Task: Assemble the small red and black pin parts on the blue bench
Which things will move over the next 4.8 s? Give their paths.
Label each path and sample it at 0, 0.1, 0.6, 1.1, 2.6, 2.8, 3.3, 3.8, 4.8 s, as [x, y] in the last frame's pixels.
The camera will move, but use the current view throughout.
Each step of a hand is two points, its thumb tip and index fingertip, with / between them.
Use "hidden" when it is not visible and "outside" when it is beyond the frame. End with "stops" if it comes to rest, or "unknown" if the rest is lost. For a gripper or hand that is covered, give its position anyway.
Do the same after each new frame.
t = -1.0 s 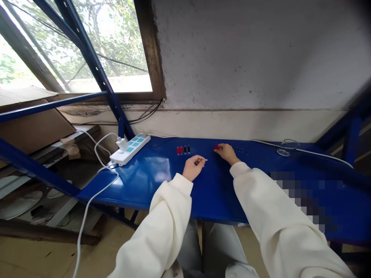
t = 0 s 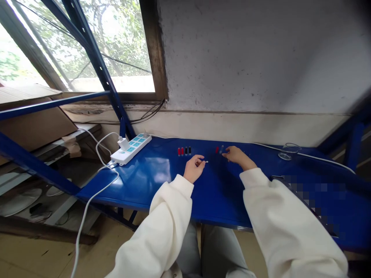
black cap piece: [190, 151] [190, 151] [195, 152] [199, 154] [201, 155] [201, 155] [201, 156] [199, 155] [204, 159]
left hand: [204, 162]/[204, 158] [201, 161]/[199, 152] [197, 156]/[189, 144] [197, 152]/[198, 151] [200, 153]/[201, 153] [200, 153]/[201, 153] [199, 152]/[200, 153] [197, 152]/[198, 153] [202, 154]/[203, 156]
right hand: [222, 155]/[223, 152] [220, 152]/[221, 150] [209, 162]/[205, 161] [210, 159]/[209, 161] [211, 157]/[209, 158] [211, 157]/[209, 158] [210, 158]/[208, 158] [211, 158]/[209, 156] [207, 159]/[207, 159]

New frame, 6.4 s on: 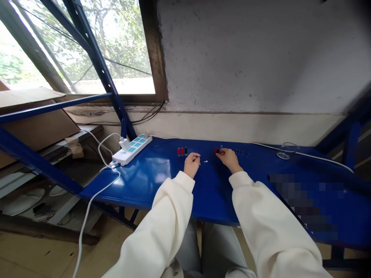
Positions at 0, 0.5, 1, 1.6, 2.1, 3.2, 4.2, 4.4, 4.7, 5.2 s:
black cap piece: [186, 151] [186, 151] [186, 151] [190, 152] [194, 154] [202, 155] [196, 153] [197, 155] [202, 158] [201, 160]
clear plastic pin tube: hidden hidden hidden hidden [198, 154] [207, 156] [204, 153] [206, 152] [202, 153] [204, 155]
left hand: [199, 158]/[200, 157] [200, 159]/[201, 157] [201, 161]/[202, 158] [190, 155]/[184, 144] [192, 153]/[193, 151] [200, 155]/[201, 153] [192, 149]/[194, 155] [197, 151]/[197, 156] [202, 153]/[201, 157] [202, 154]/[203, 156]
right hand: [218, 154]/[219, 156] [217, 155]/[218, 155] [220, 155]/[221, 156] [220, 158]/[223, 157] [213, 156]/[213, 159] [211, 156]/[208, 156] [211, 156]/[209, 155] [212, 155]/[211, 154] [206, 159]/[206, 160] [203, 163]/[202, 163]

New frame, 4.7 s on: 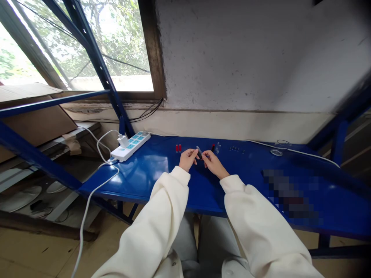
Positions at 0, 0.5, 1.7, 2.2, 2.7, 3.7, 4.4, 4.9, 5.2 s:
black cap piece: [199, 154] [198, 156] [214, 152] stops
red cap piece: [180, 148] [180, 148] [180, 148] [180, 148] [180, 148] hidden [196, 149] [200, 151] [199, 150]
clear plastic pin tube: [199, 150] [202, 152] hidden [218, 152] [219, 153] [218, 152] hidden hidden hidden
left hand: [199, 150]/[199, 154] [199, 151]/[200, 152] [201, 154]/[201, 155] [201, 155]/[201, 156] [201, 155]/[201, 156] [185, 152]/[179, 141] [194, 148]/[194, 148] [199, 151]/[199, 151] [196, 149]/[196, 149]
right hand: [203, 155]/[203, 157] [200, 159]/[199, 160] [214, 155]/[215, 157] [213, 154]/[214, 156] [219, 155]/[219, 155] [217, 157]/[222, 158] [209, 151]/[210, 159] [207, 151]/[207, 157] [206, 152]/[204, 150]

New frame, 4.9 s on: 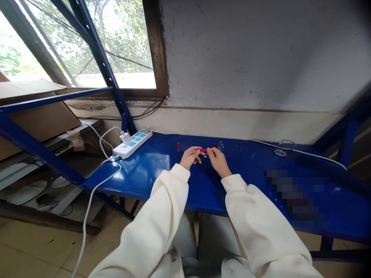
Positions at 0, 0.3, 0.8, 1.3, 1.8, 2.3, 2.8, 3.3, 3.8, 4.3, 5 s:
red cap piece: [202, 150] [201, 149] [197, 148] [208, 153] [214, 152] [215, 153] [216, 154] [216, 154] [216, 154] hidden hidden
red cap piece: [179, 147] [179, 147] [179, 147] [179, 147] [179, 147] [179, 147] [179, 147] [180, 145] [200, 149] [200, 149] [196, 146]
clear plastic pin tube: [206, 151] [205, 150] [204, 152] [222, 150] [222, 154] [221, 155] hidden hidden hidden hidden hidden
left hand: [201, 150]/[201, 149] [198, 147]/[198, 148] [201, 149]/[199, 149] [212, 154]/[210, 154] [216, 154]/[214, 155] [217, 155]/[213, 157] unknown
right hand: [209, 149]/[209, 155] [208, 151]/[205, 149] [206, 154]/[204, 152] [224, 150]/[224, 150] [221, 156]/[222, 157] [220, 156]/[222, 158] [222, 149]/[227, 149] [209, 152]/[210, 152] [205, 155]/[203, 160] [205, 155]/[204, 153] [205, 156]/[204, 156]

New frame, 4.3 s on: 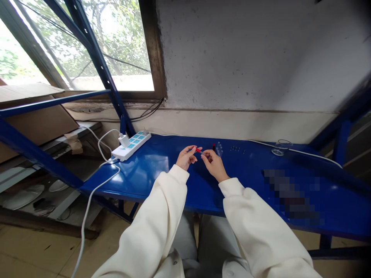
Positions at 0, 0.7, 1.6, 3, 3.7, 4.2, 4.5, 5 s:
red cap piece: [198, 150] [194, 147] [213, 155] [214, 153] [216, 150] [212, 150] [211, 149] [183, 146]
clear plastic pin tube: [202, 153] [200, 152] [221, 157] [220, 158] hidden hidden hidden hidden
left hand: [196, 148]/[196, 148] [196, 147]/[195, 147] [216, 158]/[214, 159] [212, 154]/[212, 153] [216, 154]/[217, 148] [212, 152]/[210, 148] [213, 153]/[212, 154] [186, 150]/[184, 151]
right hand: [203, 156]/[202, 154] [203, 157]/[203, 157] [220, 160]/[221, 161] [220, 160]/[221, 160] [216, 159]/[217, 160] [213, 155]/[215, 158] [214, 155]/[214, 158] [214, 148]/[212, 144]

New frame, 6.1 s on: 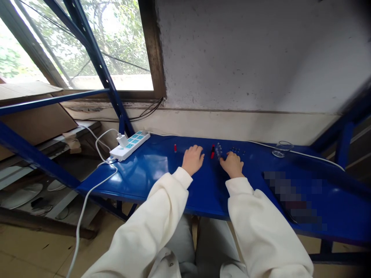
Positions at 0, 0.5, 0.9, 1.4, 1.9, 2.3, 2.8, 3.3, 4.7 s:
red cap piece: [213, 155] [210, 154] [208, 153] [209, 153] [209, 153] [210, 156] [210, 156] [208, 158] [179, 146]
left hand: [202, 154]/[203, 151] [211, 157]/[211, 156] [205, 153]/[205, 153] [205, 154]/[205, 154] [205, 153]/[205, 153] [209, 157]/[213, 152] [209, 157]/[210, 156] [206, 155]/[207, 155] [179, 146]/[178, 146]
right hand: [223, 158]/[226, 155] [220, 160]/[222, 159] [219, 159]/[220, 159] [213, 161]/[214, 162] [212, 162]/[213, 162] [210, 161]/[212, 162] [210, 160]/[211, 161] stops

